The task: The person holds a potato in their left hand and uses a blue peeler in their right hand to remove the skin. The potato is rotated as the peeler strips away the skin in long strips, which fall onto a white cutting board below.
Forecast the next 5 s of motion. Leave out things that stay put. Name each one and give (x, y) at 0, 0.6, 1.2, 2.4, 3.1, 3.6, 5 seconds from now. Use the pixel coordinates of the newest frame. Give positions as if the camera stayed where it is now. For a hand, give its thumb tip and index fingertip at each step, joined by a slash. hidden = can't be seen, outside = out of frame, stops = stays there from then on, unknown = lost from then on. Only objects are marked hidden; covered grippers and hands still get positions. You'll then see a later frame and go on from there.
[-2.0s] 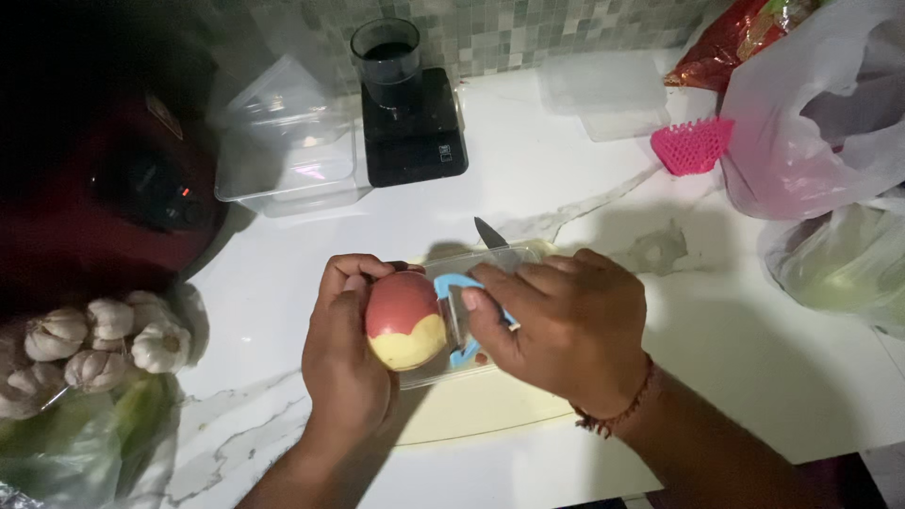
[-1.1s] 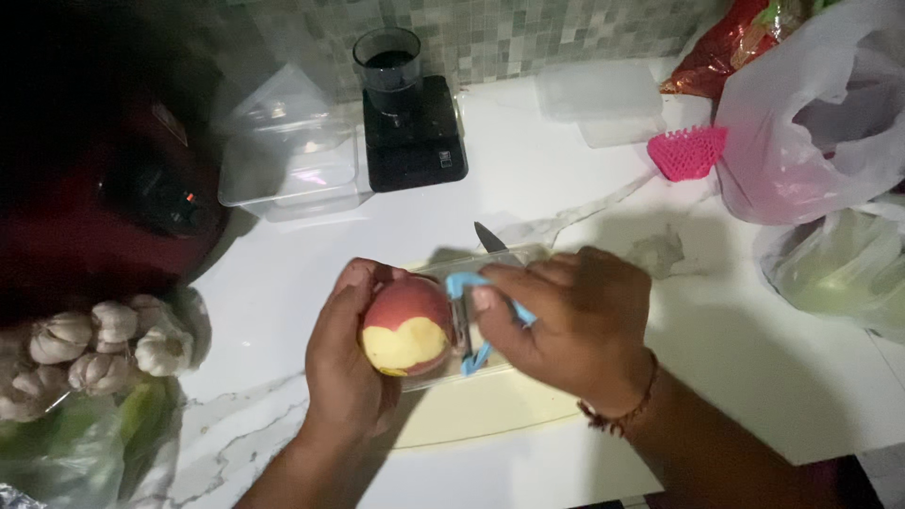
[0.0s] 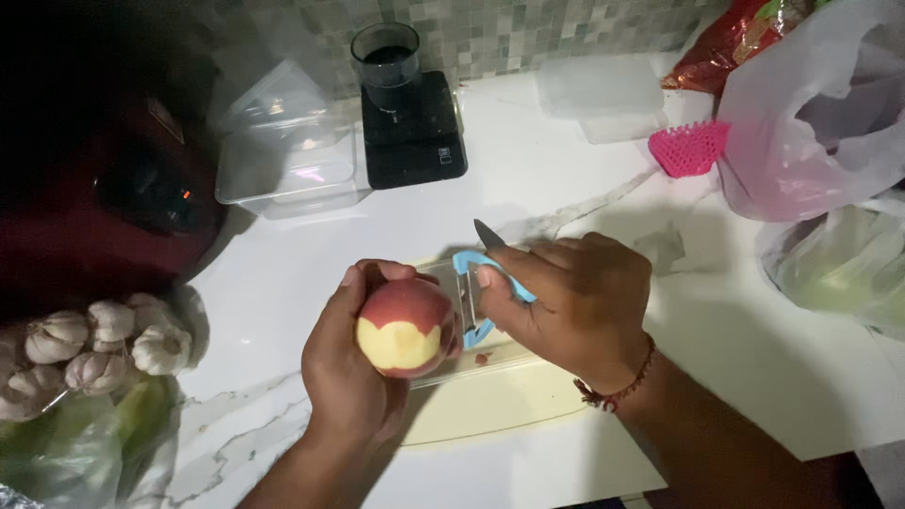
partly peeled red potato (apple-like): (404, 327) (415, 317) (420, 320) (410, 314) (415, 315) (420, 288) (426, 298)
blue peeler: (481, 293) (463, 315) (477, 295) (481, 296) (479, 293) (495, 271) (487, 271)
left hand: (353, 272)/(405, 282) (385, 293)/(407, 278) (369, 299)/(397, 287) (359, 279)/(389, 275) (377, 285)/(378, 272) (380, 265)/(391, 248) (364, 283)/(395, 263)
right hand: (491, 261)/(482, 245) (469, 280)/(475, 282) (482, 259)/(489, 261) (486, 265)/(480, 262) (492, 264)/(486, 259) (503, 243)/(510, 251) (499, 239)/(506, 263)

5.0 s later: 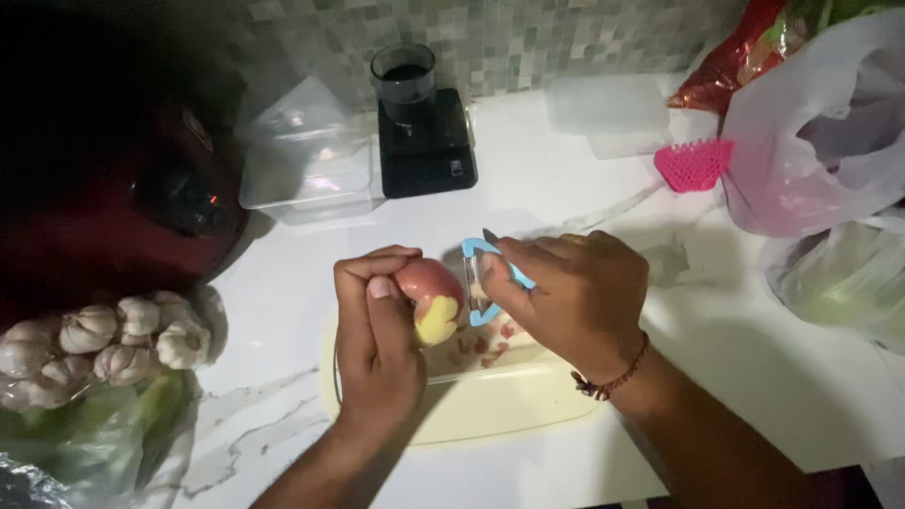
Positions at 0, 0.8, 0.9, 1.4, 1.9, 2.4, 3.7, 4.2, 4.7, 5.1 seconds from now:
partly peeled red potato (apple-like): (431, 300) (421, 300) (424, 300) (421, 302) (424, 304) (433, 303) (423, 304) (419, 297) (412, 301) (420, 291)
blue peeler: (489, 276) (464, 304) (483, 283) (464, 302) (468, 304) (492, 281) (477, 299) (480, 295) (493, 277) (475, 302)
left hand: (374, 283)/(403, 266) (372, 280)/(403, 264) (368, 276)/(400, 267) (371, 274)/(404, 275) (381, 270)/(411, 268) (367, 275)/(403, 265) (370, 275)/(393, 265) (359, 274)/(385, 260) (363, 273)/(382, 259) (385, 269)/(394, 256)
right hand: (501, 245)/(507, 269) (474, 270)/(483, 288) (491, 253)/(488, 251) (469, 272)/(474, 276) (470, 274)/(477, 282) (495, 256)/(494, 255) (479, 274)/(479, 276) (486, 273)/(481, 274) (501, 249)/(494, 257) (476, 269)/(475, 282)

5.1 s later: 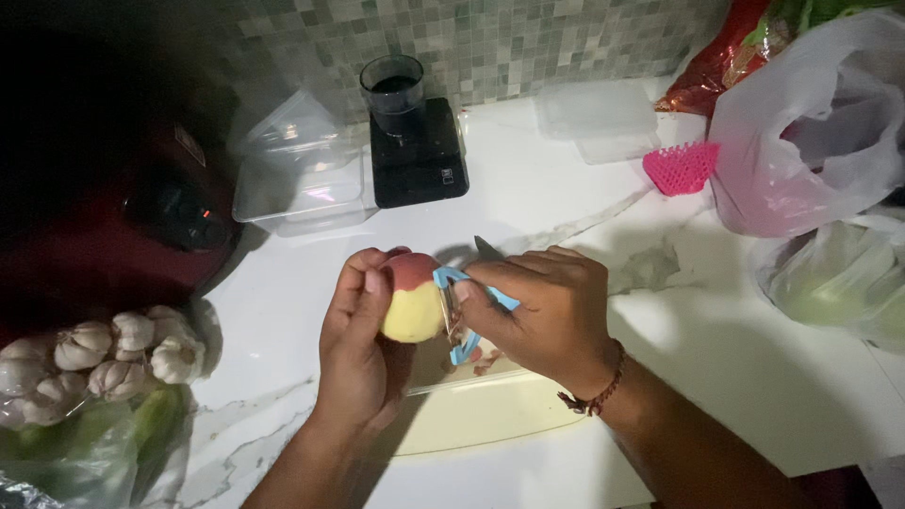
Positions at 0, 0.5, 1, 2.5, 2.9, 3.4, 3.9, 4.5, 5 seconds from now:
blue peeler: (465, 307) (457, 304) (465, 300) (481, 280) (473, 293) (472, 296) (465, 307) (470, 317) (464, 299)
left hand: (376, 276)/(385, 262) (346, 271)/(381, 265) (388, 272)/(411, 262) (384, 293)/(402, 274) (388, 292)/(404, 273) (380, 288)/(404, 274) (387, 290)/(411, 275) (376, 286)/(409, 276) (375, 282)/(405, 269)
right hand: (465, 274)/(465, 287) (461, 273)/(474, 292) (472, 267)/(491, 293) (487, 257)/(493, 272) (479, 269)/(482, 277) (474, 269)/(483, 270) (469, 277)/(482, 293) (474, 284)/(482, 294) (461, 278)/(471, 276)

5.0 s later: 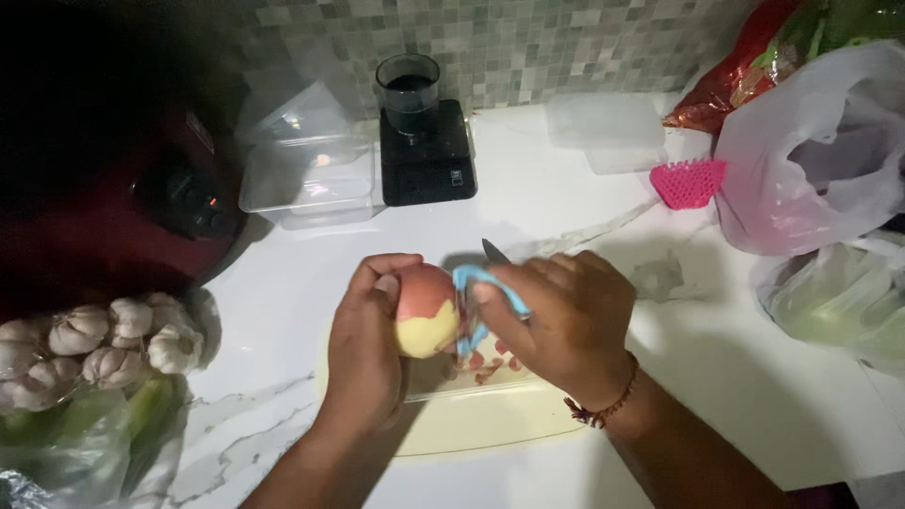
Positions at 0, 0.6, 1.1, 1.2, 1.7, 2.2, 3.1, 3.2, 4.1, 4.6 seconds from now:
partly peeled red potato (apple-like): (424, 310) (408, 298) (410, 301) (412, 300) (433, 318) (423, 318) (410, 316) (409, 315) (424, 312) (420, 323)
blue peeler: (481, 301) (494, 278) (498, 276) (497, 276) (479, 320) (485, 300) (496, 284) (499, 277) (484, 307) (467, 331)
left hand: (389, 280)/(418, 268) (369, 282)/(388, 257) (372, 288)/(391, 261) (375, 283)/(395, 260) (405, 285)/(428, 280) (377, 285)/(419, 274) (369, 284)/(403, 276) (369, 286)/(401, 272) (398, 284)/(417, 274) (394, 293)/(419, 279)
right hand: (480, 280)/(488, 279) (495, 275)/(514, 275) (470, 355)/(493, 266) (473, 325)/(507, 277) (480, 286)/(502, 307) (483, 274)/(499, 283) (478, 288)/(498, 262) (476, 307)/(496, 257) (492, 279)/(502, 292) (462, 307)/(484, 308)

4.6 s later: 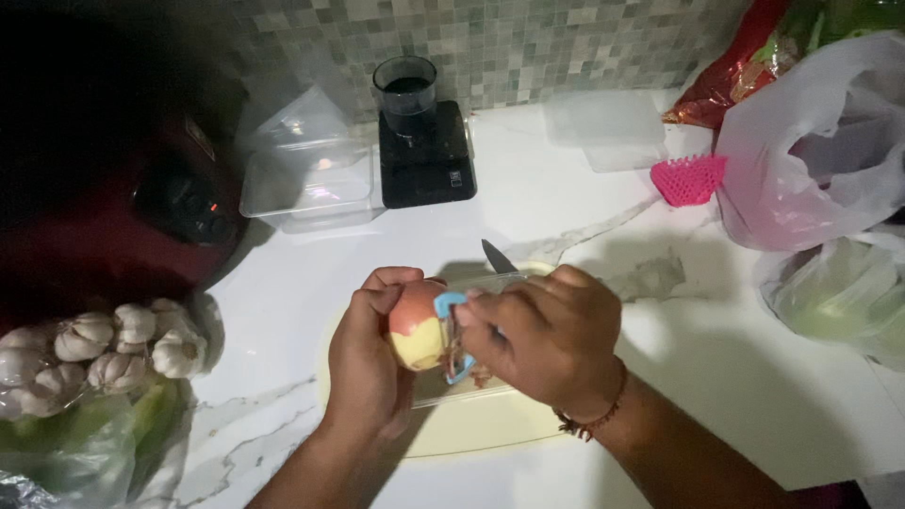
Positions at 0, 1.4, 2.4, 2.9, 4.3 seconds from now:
partly peeled red potato (apple-like): (417, 324) (412, 320) (423, 319) (425, 321) (429, 302)
blue peeler: (462, 331) (455, 330) (471, 311) (495, 283) (490, 287)
right hand: (457, 307)/(479, 307) (456, 295)/(490, 323) (469, 280)/(486, 296) (500, 258)/(509, 263) (506, 259)/(523, 290)

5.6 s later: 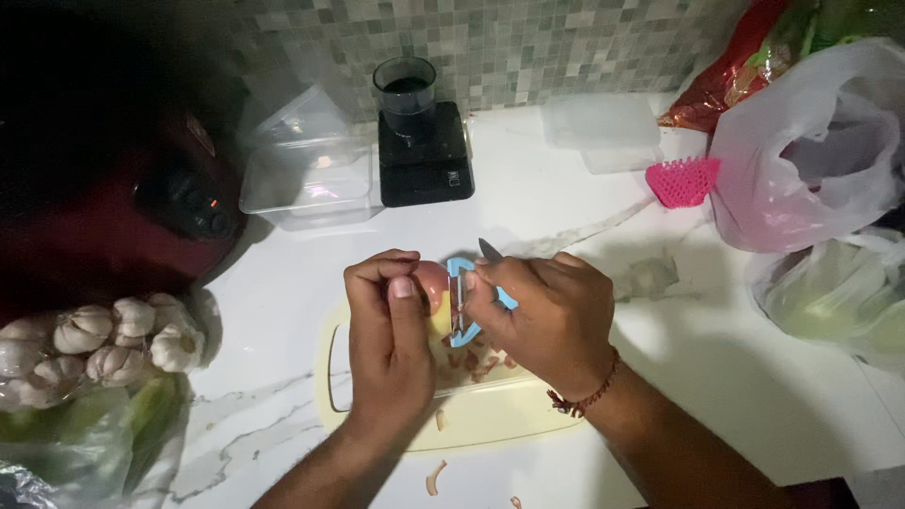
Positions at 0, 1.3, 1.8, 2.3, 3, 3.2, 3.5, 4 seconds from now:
blue peeler: (474, 296) (466, 305) (485, 287) (482, 294) (465, 299) (487, 281) (464, 300) (482, 290)
left hand: (394, 285)/(407, 273) (391, 276)/(401, 264) (379, 275)/(401, 269) (400, 274)/(419, 272) (392, 270)/(414, 270) (372, 270)/(398, 268) (386, 271)/(407, 273) (376, 270)/(408, 270)
right hand: (480, 270)/(492, 286) (477, 276)/(480, 286) (492, 263)/(496, 270) (481, 267)/(492, 275) (470, 272)/(478, 285) (492, 261)/(501, 263) (473, 275)/(487, 295) (485, 268)/(495, 273)

